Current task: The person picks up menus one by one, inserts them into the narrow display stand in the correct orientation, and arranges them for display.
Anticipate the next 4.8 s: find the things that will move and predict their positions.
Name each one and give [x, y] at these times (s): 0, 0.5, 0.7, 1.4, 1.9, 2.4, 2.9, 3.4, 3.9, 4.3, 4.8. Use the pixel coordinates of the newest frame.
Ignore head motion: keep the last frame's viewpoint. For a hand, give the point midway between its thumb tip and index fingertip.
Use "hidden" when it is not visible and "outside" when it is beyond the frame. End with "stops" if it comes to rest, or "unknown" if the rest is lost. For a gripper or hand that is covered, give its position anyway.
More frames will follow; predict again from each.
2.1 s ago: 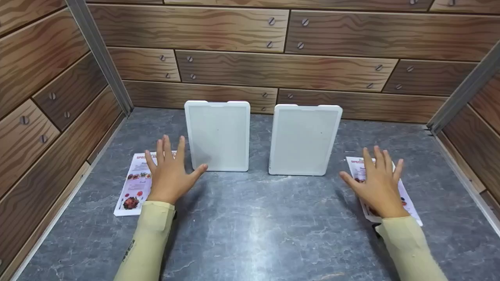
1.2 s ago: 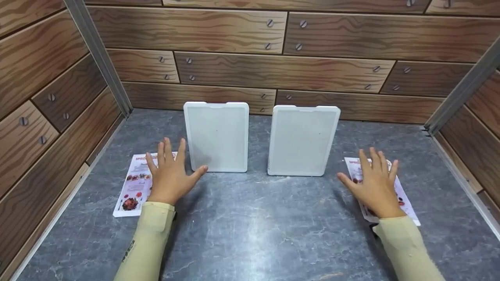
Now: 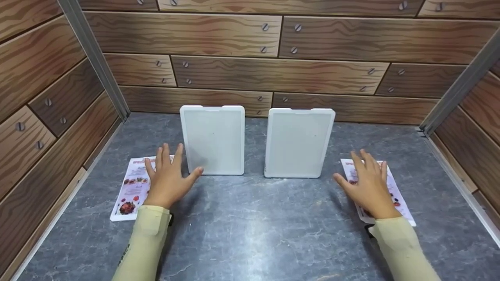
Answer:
left hand: [200, 160] [197, 159] [195, 159] [193, 160] [201, 166] [202, 165] [207, 163] [199, 162] [172, 169] [158, 178] [163, 183]
right hand: [347, 167] [347, 168] [346, 169] [322, 175] [322, 168] [324, 167] [325, 166] [330, 161] [316, 168] [289, 180] [282, 189]

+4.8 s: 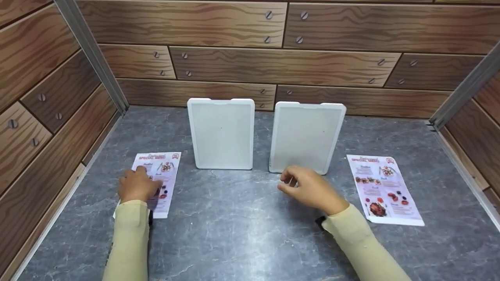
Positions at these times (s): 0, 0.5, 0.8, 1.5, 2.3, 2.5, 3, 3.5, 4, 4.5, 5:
printed special menu sheet: [150, 183] [153, 185] [157, 187] [162, 191] [167, 199] [171, 200] [185, 205] [187, 205] [195, 207] [199, 208] [206, 209]
left hand: [164, 180] [163, 179] [168, 182] [167, 185] [167, 189] [172, 193] [186, 196] [184, 191] [191, 193] [198, 195] [202, 196]
right hand: [286, 187] [287, 186] [286, 188] [287, 188] [274, 192] [265, 193] [262, 199] [260, 201] [260, 202] [258, 207] [257, 207]

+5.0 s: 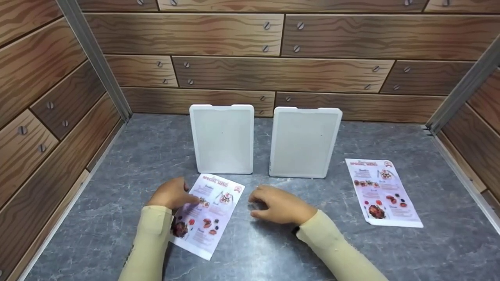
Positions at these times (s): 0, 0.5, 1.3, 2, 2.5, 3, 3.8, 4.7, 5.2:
printed special menu sheet: [207, 213] [214, 214] [215, 215] [218, 215] [218, 215] [220, 216] [223, 216] [229, 215] [229, 216]
left hand: [203, 200] [210, 203] [213, 204] [214, 202] [218, 206] [219, 207] [221, 207] [232, 202] [233, 200]

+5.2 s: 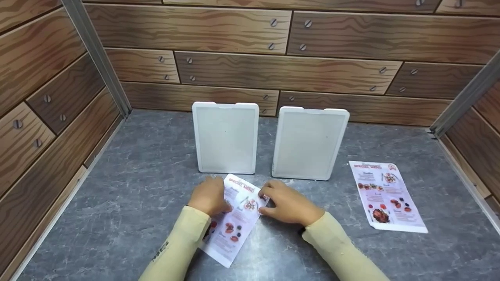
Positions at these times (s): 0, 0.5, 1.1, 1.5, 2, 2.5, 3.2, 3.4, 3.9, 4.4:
printed special menu sheet: [230, 217] [235, 217] [236, 213] [237, 213] [238, 212] [242, 207] [243, 200] [243, 199] [246, 194] [247, 190]
left hand: [234, 201] [231, 192] [230, 192] [235, 190] [239, 188] [240, 188] [237, 186] [238, 185] [239, 182] [239, 180]
right hand: [266, 206] [266, 207] [266, 197] [270, 192] [275, 193] [277, 188] [281, 183] [282, 183] [285, 182] [283, 172]

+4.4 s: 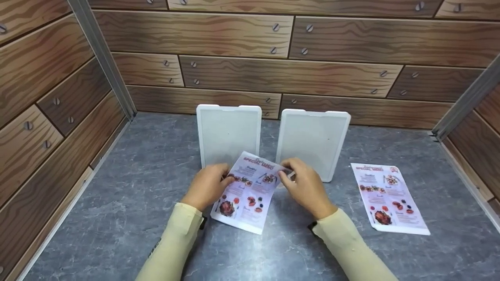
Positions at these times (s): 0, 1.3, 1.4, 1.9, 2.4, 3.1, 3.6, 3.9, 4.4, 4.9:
printed special menu sheet: [250, 191] [257, 161] [257, 160] [260, 155] [265, 150] [261, 154] [263, 156] [263, 155] [269, 155] [270, 154]
left hand: [242, 181] [249, 168] [248, 167] [242, 161] [247, 168] [245, 164] [245, 164] [244, 163] [240, 158] [238, 158]
right hand: [285, 174] [288, 166] [288, 167] [289, 165] [296, 162] [294, 162] [293, 163] [294, 163] [297, 161] [298, 161]

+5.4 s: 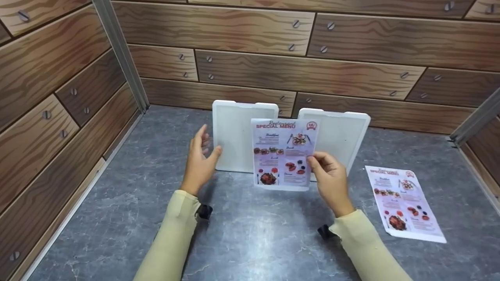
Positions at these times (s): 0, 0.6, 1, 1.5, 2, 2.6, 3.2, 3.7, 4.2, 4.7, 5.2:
printed special menu sheet: [284, 155] [282, 159] [282, 159] [279, 158] [282, 139] [277, 124] [279, 108] [286, 68] [286, 58] [283, 63] [283, 62]
white display stand: [245, 137] [249, 137] [256, 139] stops
left hand: [223, 140] [231, 143] [238, 144] [244, 148] [264, 163] [260, 149] [257, 126] [259, 113] [253, 101] stops
right hand: [314, 160] [312, 162] [312, 161] [310, 160] [312, 146] [309, 134] [303, 109] [313, 73] [310, 63] [306, 68] [306, 68]

